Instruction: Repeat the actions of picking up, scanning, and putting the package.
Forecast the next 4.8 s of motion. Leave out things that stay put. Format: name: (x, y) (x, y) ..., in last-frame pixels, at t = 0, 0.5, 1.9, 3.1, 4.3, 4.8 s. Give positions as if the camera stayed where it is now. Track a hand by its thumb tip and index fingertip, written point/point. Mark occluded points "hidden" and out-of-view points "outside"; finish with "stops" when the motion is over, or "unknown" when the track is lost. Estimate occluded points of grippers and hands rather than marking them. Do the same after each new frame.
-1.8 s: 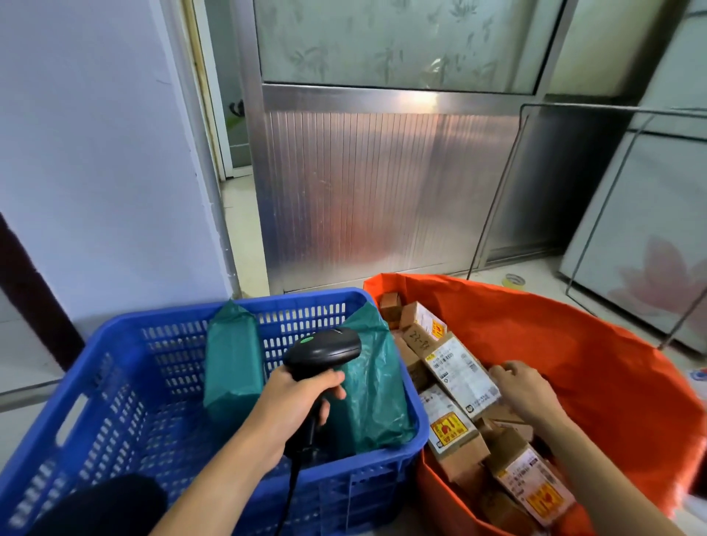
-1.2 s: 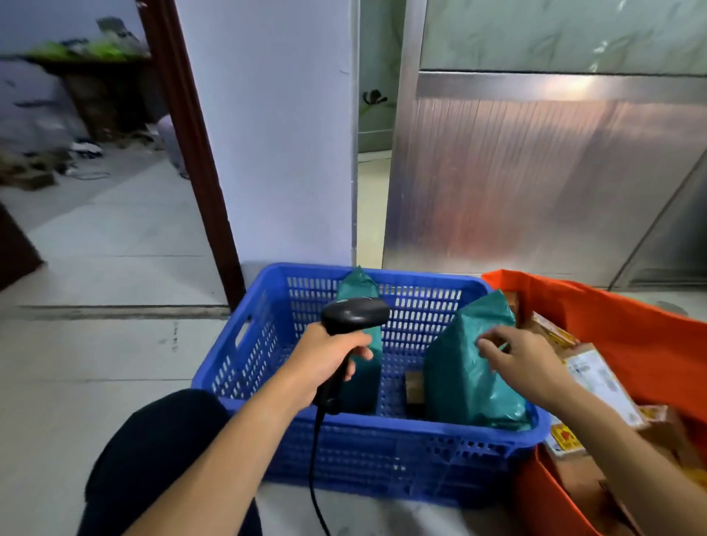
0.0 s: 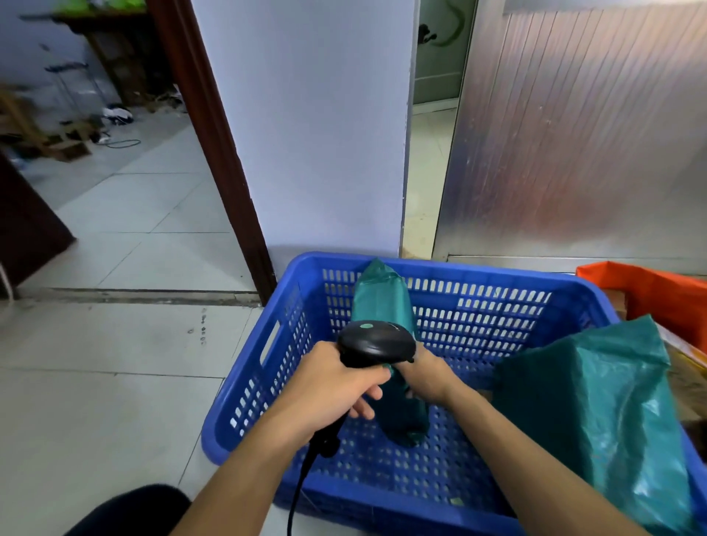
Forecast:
black handheld barcode scanner: (371, 351) (378, 368) (355, 355) (364, 357) (367, 335) (337, 330)
smaller green plastic-wrapped package: (389, 351) (339, 348) (374, 387) stops
larger green plastic-wrapped package: (597, 414) (597, 414) (597, 414) (597, 414) (563, 434) (563, 428)
small cardboard box with yellow stickers: (482, 422) (482, 422) hidden (441, 368) (458, 380) (458, 380)
left hand: (385, 372)/(383, 370) (393, 388)/(392, 386) (372, 367)/(372, 368) (380, 373)/(381, 379) (387, 350)/(386, 354) (359, 346)/(358, 353)
right hand: (384, 352)/(398, 349) (432, 354)/(436, 376) (461, 402)/(456, 379) (442, 398)/(454, 364) (530, 359)/(552, 353) (548, 385)/(568, 386)

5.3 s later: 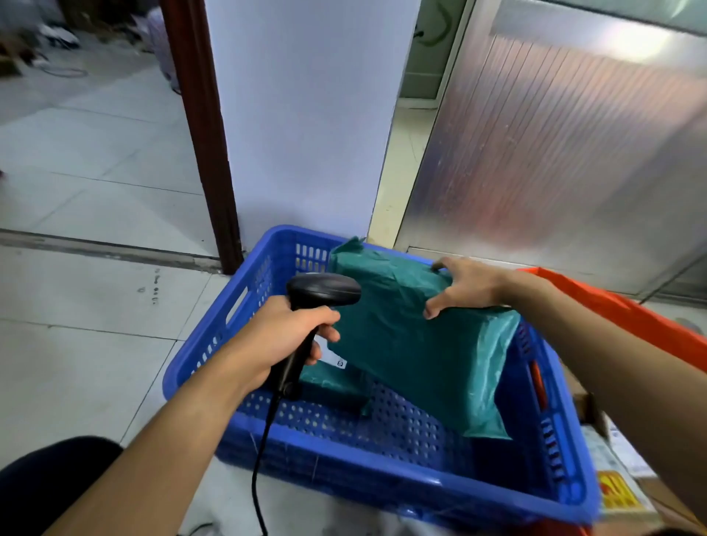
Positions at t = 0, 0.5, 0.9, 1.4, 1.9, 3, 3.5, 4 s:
black handheld barcode scanner: (317, 298) (330, 314) (337, 309) (359, 321) (388, 323) (395, 301) (368, 325) (364, 331)
larger green plastic-wrapped package: (420, 337) (343, 331) (328, 333) (323, 327) stops
small cardboard box with yellow stickers: (412, 348) (412, 348) (412, 348) (412, 348) (419, 348) (506, 358) (611, 487) outside
left hand: (335, 314)/(335, 316) (344, 331)/(344, 334) (354, 327)/(353, 339) (374, 339)/(372, 350) (403, 343)/(398, 350) (410, 324)/(408, 328) (400, 349)/(397, 351) (411, 348)/(404, 347)
right hand: (424, 316)/(432, 271) (344, 312)/(365, 274) (331, 331)/(341, 298) (414, 333)/(434, 324) (414, 372)/(423, 344) (493, 374)/(515, 334) (554, 383)/(520, 383) (561, 413)/(481, 414)

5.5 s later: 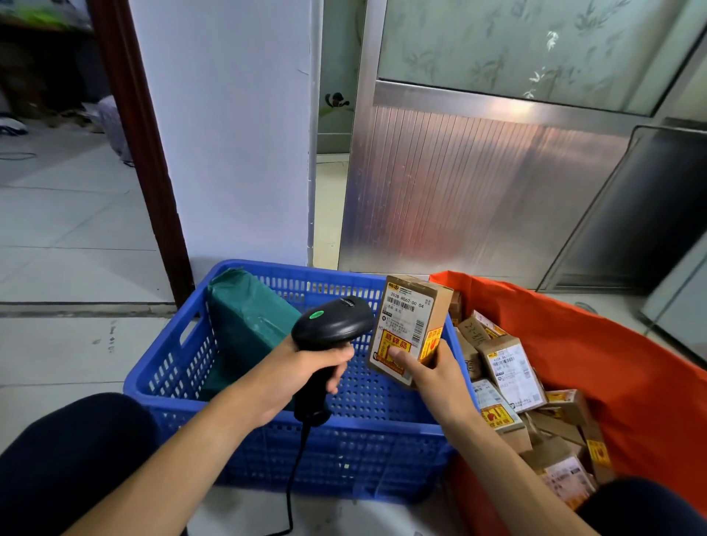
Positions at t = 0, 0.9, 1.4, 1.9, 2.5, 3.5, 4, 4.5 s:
black handheld barcode scanner: (328, 333) (333, 336) (413, 347) (445, 362) (400, 344) (171, 324) (141, 321) (165, 300)
larger green plastic-wrapped package: (260, 326) (260, 326) (260, 326) (260, 326) (260, 326) (260, 326) (261, 338) (274, 328)
small cardboard box with yellow stickers: (410, 329) (430, 339) (528, 366) (576, 454) (569, 502) hidden hidden hidden
left hand: (357, 355)/(351, 360) (367, 359)/(342, 371) (447, 379)/(434, 382) (478, 392)/(465, 393) (427, 366)/(422, 367) (208, 333)/(197, 345) (181, 327)/(169, 340) (199, 308)/(189, 320)
right hand: (393, 349)/(409, 336) (409, 359)/(426, 347) (506, 398)/(532, 393) (569, 460)/(575, 478) (516, 382)/(521, 379) (316, 335)/(325, 337) (276, 364)/(313, 328) (283, 353)/(313, 298)

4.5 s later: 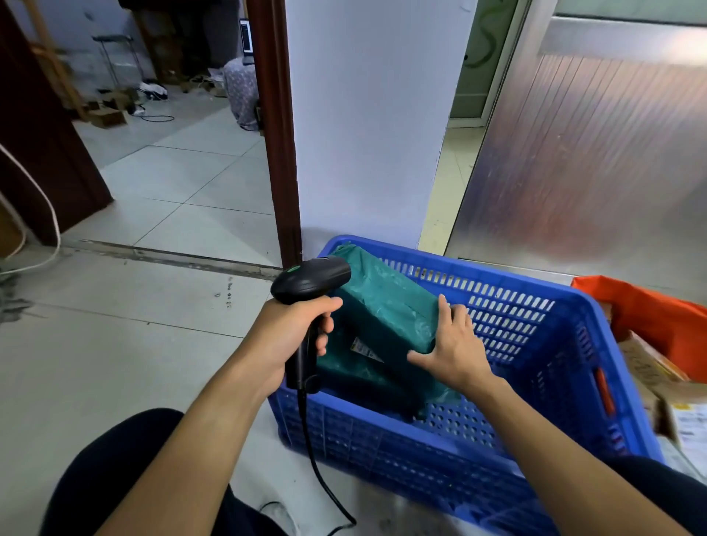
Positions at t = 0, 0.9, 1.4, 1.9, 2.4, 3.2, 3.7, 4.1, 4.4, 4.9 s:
black handheld barcode scanner: (308, 288) (340, 312) (346, 311) (358, 315) (371, 316) (387, 313) (422, 332) (451, 333) (471, 356) (460, 341)
larger green plastic-wrapped package: (392, 320) (396, 352) (397, 354) (398, 354) (400, 354) (420, 334) (528, 337) (597, 337) (577, 385) (574, 382)
left hand: (341, 302)/(331, 315) (370, 328)/(360, 338) (375, 327)/(367, 337) (386, 331)/(373, 344) (398, 333)/(385, 345) (411, 334)/(401, 344) (453, 355)/(441, 371) (492, 353)/(479, 326) (511, 381)/(498, 351) (506, 361)/(485, 341)
right hand: (405, 354)/(443, 295) (444, 388)/(441, 360) (438, 376)/(462, 366) (435, 368)/(448, 390) (430, 372)/(440, 402) (467, 323)/(483, 337) (597, 277)/(631, 271) outside outside (645, 387)/(647, 348)

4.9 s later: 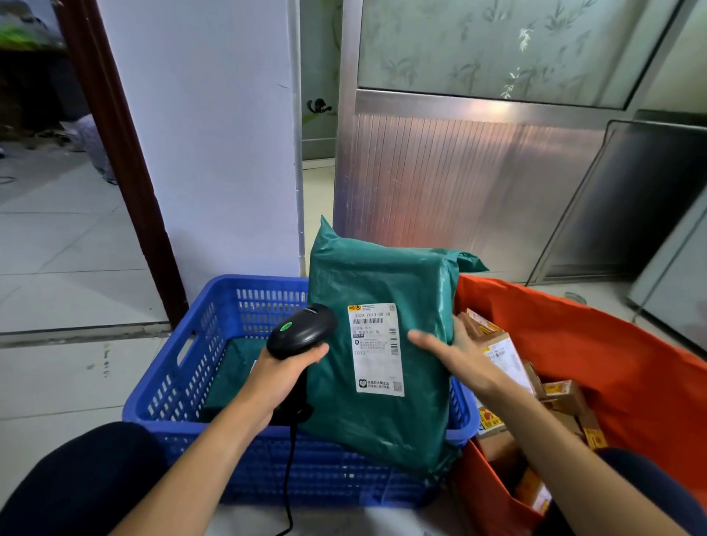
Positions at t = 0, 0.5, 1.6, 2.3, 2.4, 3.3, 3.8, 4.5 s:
black handheld barcode scanner: (298, 339) (304, 340) (315, 352) (320, 350) (323, 350) (411, 346) (422, 332) (411, 324)
larger green plastic-wrapped package: (381, 348) (379, 347) (402, 346) (403, 346) (403, 348) (514, 335) (618, 335) (579, 378)
left hand: (331, 345)/(320, 335) (331, 349)/(322, 344) (350, 360)/(331, 379) (354, 359)/(339, 375) (357, 358)/(345, 373) (440, 364)/(437, 367) (445, 349)/(441, 353) (435, 339)/(432, 340)
right hand: (408, 337)/(428, 313) (403, 357)/(422, 335) (419, 353)/(454, 330) (421, 355)/(455, 331) (421, 355)/(456, 332) (559, 348)/(611, 312) (597, 337)/(671, 286) (555, 394)/(598, 348)

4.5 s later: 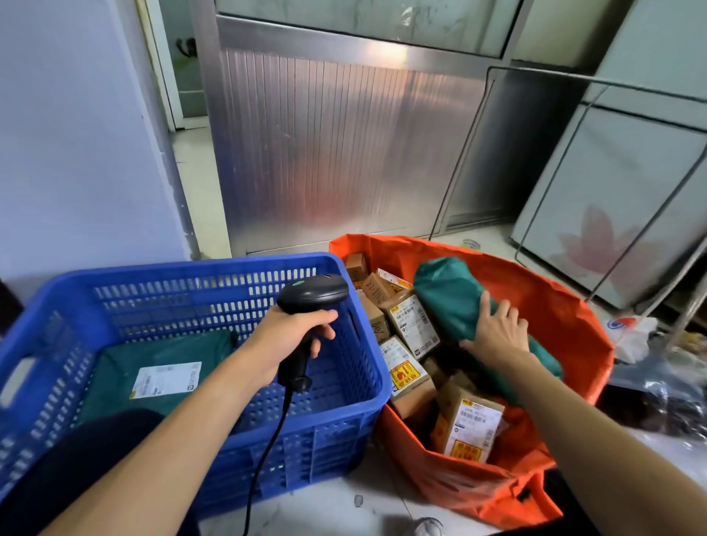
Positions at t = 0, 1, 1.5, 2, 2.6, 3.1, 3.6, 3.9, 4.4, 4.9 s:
black handheld barcode scanner: (308, 302) (241, 296) (119, 308) outside outside outside (1, 355) (4, 353) (18, 351) (20, 352)
smaller green plastic-wrapped package: (160, 381) (160, 381) (160, 381) (160, 381) (153, 382) (153, 383) (187, 390) (181, 400) (183, 409) (186, 410)
larger green plastic-wrapped package: (477, 320) (464, 331) (464, 331) (464, 331) hidden hidden hidden hidden hidden hidden
left hand: (336, 314)/(334, 315) (275, 304)/(274, 307) (163, 317)/(162, 319) (14, 349)/(18, 353) (34, 364)/(31, 371) (27, 366)/(25, 375) (46, 364)/(44, 368) (49, 361)/(48, 363) (60, 360)/(59, 364) (63, 360)/(63, 361)
right hand: (458, 341)/(490, 291) (400, 313)/(406, 290) (279, 311)/(289, 300) (206, 357)/(223, 363) (221, 391)/(233, 401) (219, 383)/(231, 394) (242, 406)/(258, 426) (241, 374)/(247, 383) (243, 374)/(269, 386) (272, 383)/(271, 389)

